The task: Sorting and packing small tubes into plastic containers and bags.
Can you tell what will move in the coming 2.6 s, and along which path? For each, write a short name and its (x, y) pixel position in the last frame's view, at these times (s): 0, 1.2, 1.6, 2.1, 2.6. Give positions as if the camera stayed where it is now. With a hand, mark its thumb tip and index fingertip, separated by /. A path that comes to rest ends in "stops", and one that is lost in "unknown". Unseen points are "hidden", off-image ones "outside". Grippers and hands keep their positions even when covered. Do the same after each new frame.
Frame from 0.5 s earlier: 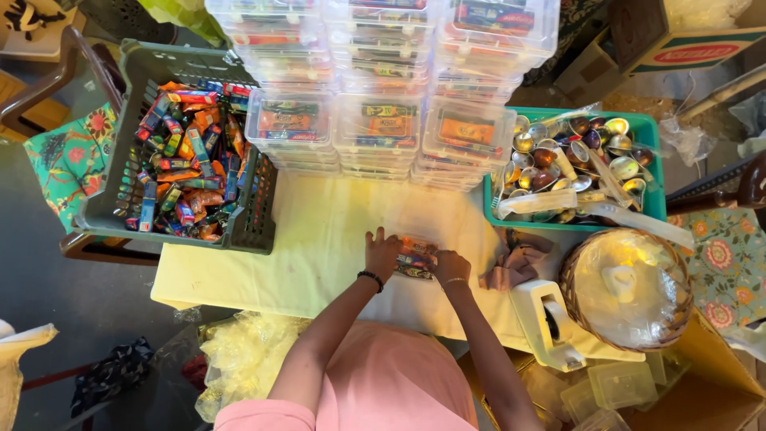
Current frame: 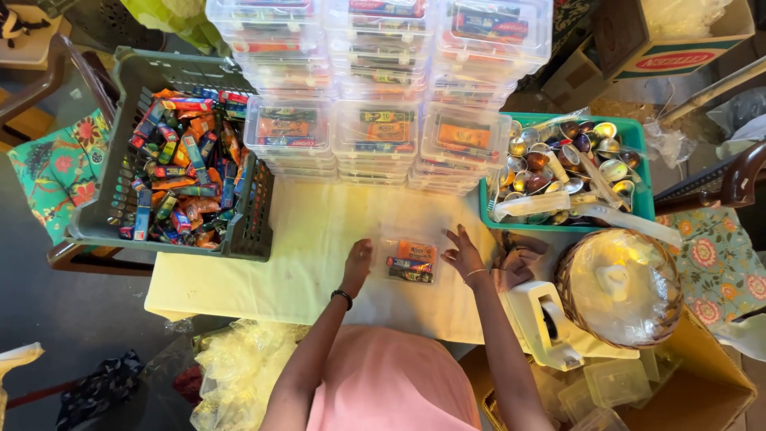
clear plastic lidded box containing small tubes and packets: (409, 260) (426, 257) stops
left hand: (371, 246)/(374, 243) (399, 286)/(422, 240) (399, 287)/(421, 242) (400, 289)/(424, 245) (400, 279)/(422, 247)
right hand: (462, 231)/(456, 224) (433, 289)/(436, 232) (434, 287)/(432, 236) (435, 286)/(429, 243) (431, 286)/(426, 246)

